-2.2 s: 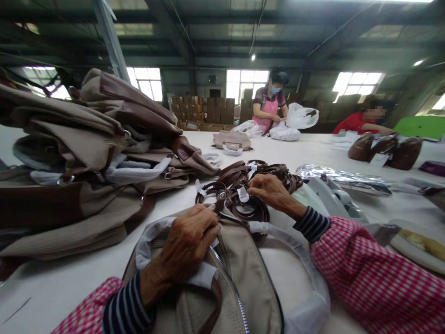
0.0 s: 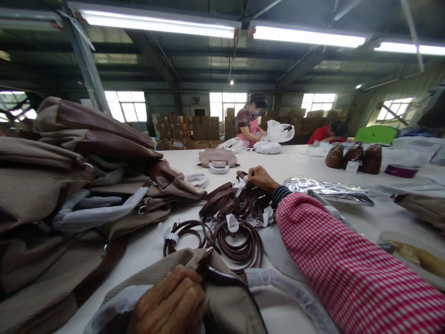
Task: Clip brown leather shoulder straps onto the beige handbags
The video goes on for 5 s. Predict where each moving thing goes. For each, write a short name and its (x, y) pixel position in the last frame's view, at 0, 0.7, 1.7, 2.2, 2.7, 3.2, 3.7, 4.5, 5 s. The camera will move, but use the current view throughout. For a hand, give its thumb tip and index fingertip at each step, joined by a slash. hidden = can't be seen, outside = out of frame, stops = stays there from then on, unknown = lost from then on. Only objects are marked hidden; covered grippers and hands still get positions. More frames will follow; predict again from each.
coiled brown leather strap: (248, 193) (275, 291) (278, 283) (277, 282) (276, 286) (240, 263) (243, 258) (238, 257) (234, 260)
right hand: (243, 180)/(249, 182) outside (355, 329)/outside outside/(319, 329) outside (229, 318)/outside (237, 305)/(235, 328) (225, 298)/(222, 308) (217, 325)/outside

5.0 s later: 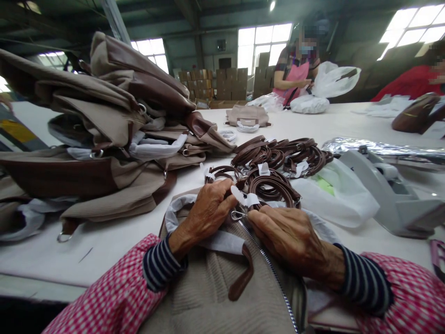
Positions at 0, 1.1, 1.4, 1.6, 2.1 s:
right hand: (256, 222)/(252, 229) (245, 207)/(245, 208) (246, 206)/(245, 206) (244, 208)/(246, 214) (252, 209)/(252, 217)

